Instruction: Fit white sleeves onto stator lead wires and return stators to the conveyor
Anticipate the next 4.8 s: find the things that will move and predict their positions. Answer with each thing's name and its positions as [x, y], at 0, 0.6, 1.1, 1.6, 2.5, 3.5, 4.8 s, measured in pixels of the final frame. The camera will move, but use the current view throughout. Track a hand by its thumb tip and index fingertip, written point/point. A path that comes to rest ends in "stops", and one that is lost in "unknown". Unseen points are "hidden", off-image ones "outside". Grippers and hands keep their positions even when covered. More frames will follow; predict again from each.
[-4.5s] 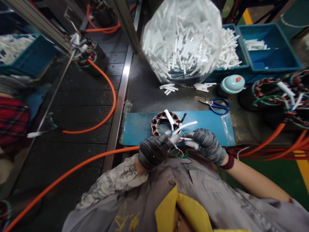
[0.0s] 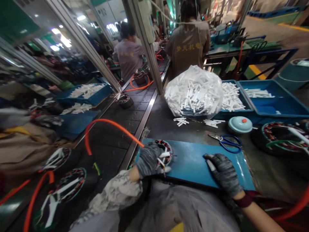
stator with orange cable: [161, 157] [182, 160] [179, 160] [177, 161] [179, 160] [171, 151] [175, 150]
white sleeve: hidden hidden hidden hidden hidden [182, 126] [200, 151]
left hand: [170, 167]/[166, 155] [188, 159]/[188, 148] [179, 158]/[180, 154] [177, 158]/[175, 160] [172, 171]/[183, 155] [178, 169]/[170, 145] [173, 163]/[178, 154]
right hand: [208, 160]/[204, 156] [203, 166]/[198, 156] [186, 159]/[182, 153] [176, 161]/[183, 161] [191, 174]/[195, 162] [184, 128]/[184, 126] [197, 152]/[196, 148]

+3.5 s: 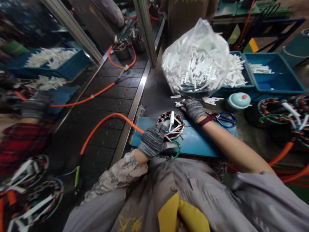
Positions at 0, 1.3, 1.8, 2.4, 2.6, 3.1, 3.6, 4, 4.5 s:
white sleeve: [180, 104] [200, 126] [190, 126] [205, 126] [204, 127] [191, 125] [188, 127] [191, 125] [192, 126]
left hand: [177, 144]/[168, 122] [172, 139]/[178, 130] [175, 137]/[181, 127] [181, 137]/[183, 124] [181, 138]/[182, 125] [180, 138]/[182, 125] stops
right hand: [181, 106]/[181, 104] [197, 128]/[196, 124] [189, 126]/[183, 123] [203, 127]/[199, 125] [204, 128]/[201, 127] [188, 125]/[192, 133] [186, 126]/[189, 131] [189, 125]/[188, 124] [194, 112]/[190, 112]

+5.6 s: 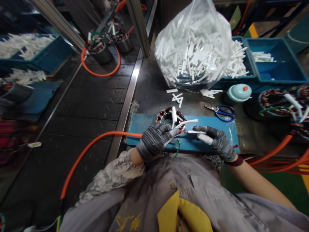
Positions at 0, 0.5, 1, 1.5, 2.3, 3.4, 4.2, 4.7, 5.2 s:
stator with orange cable: [170, 124] [170, 125] [170, 126] [137, 126] [82, 124] [51, 135] stops
stator with orange cable: [123, 41] [123, 41] [123, 41] [123, 41] [123, 41] [123, 41] [122, 51] [121, 56] [114, 93]
white sleeve: [196, 132] [182, 133] [188, 134] hidden hidden hidden hidden hidden hidden
left hand: [174, 137]/[180, 128] [174, 134]/[177, 130] [171, 136]/[173, 131] unknown
right hand: [197, 135]/[193, 130] [182, 134]/[177, 138] [216, 127]/[211, 126] [211, 128]/[209, 127] [209, 131]/[207, 129] unknown

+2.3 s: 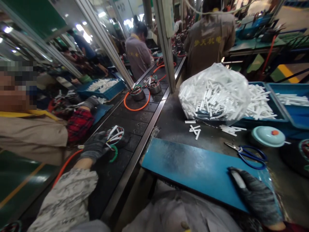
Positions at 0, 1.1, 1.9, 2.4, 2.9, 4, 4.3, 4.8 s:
stator with orange cable: [115, 139] [95, 144] stops
stator with orange cable: [154, 86] [154, 86] [154, 93] [153, 97] [142, 123] [184, 166] [190, 167] [191, 168]
left hand: [109, 141]/[110, 140] [166, 111]/[163, 106] unknown

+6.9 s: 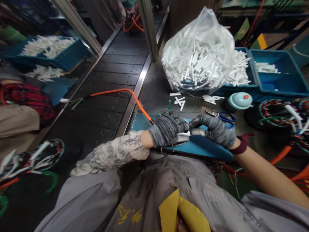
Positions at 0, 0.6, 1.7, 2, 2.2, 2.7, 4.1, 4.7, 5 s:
stator with orange cable: [176, 131] [173, 128] [171, 128] [170, 128] [170, 127] [171, 128] stops
white sleeve: hidden [182, 106] [201, 125] [185, 130] [182, 133] [192, 126] [193, 121] [187, 124] [187, 125]
white sleeve: hidden hidden hidden hidden hidden hidden [191, 97] [200, 117] [202, 118]
left hand: [188, 137]/[185, 127] [177, 141]/[172, 134] [167, 141]/[173, 135] [169, 143]/[174, 134] [170, 142]/[174, 133] [173, 140]/[177, 131] [176, 139]/[185, 133] [175, 138]/[183, 133] [174, 140]/[184, 134]
right hand: [193, 133]/[191, 127] [185, 112]/[184, 109] [199, 127]/[196, 125] [188, 133]/[181, 130] [181, 131]/[177, 128] [183, 106]/[182, 102] [194, 99]/[193, 95] [193, 120]/[190, 120] [196, 120]/[194, 118]

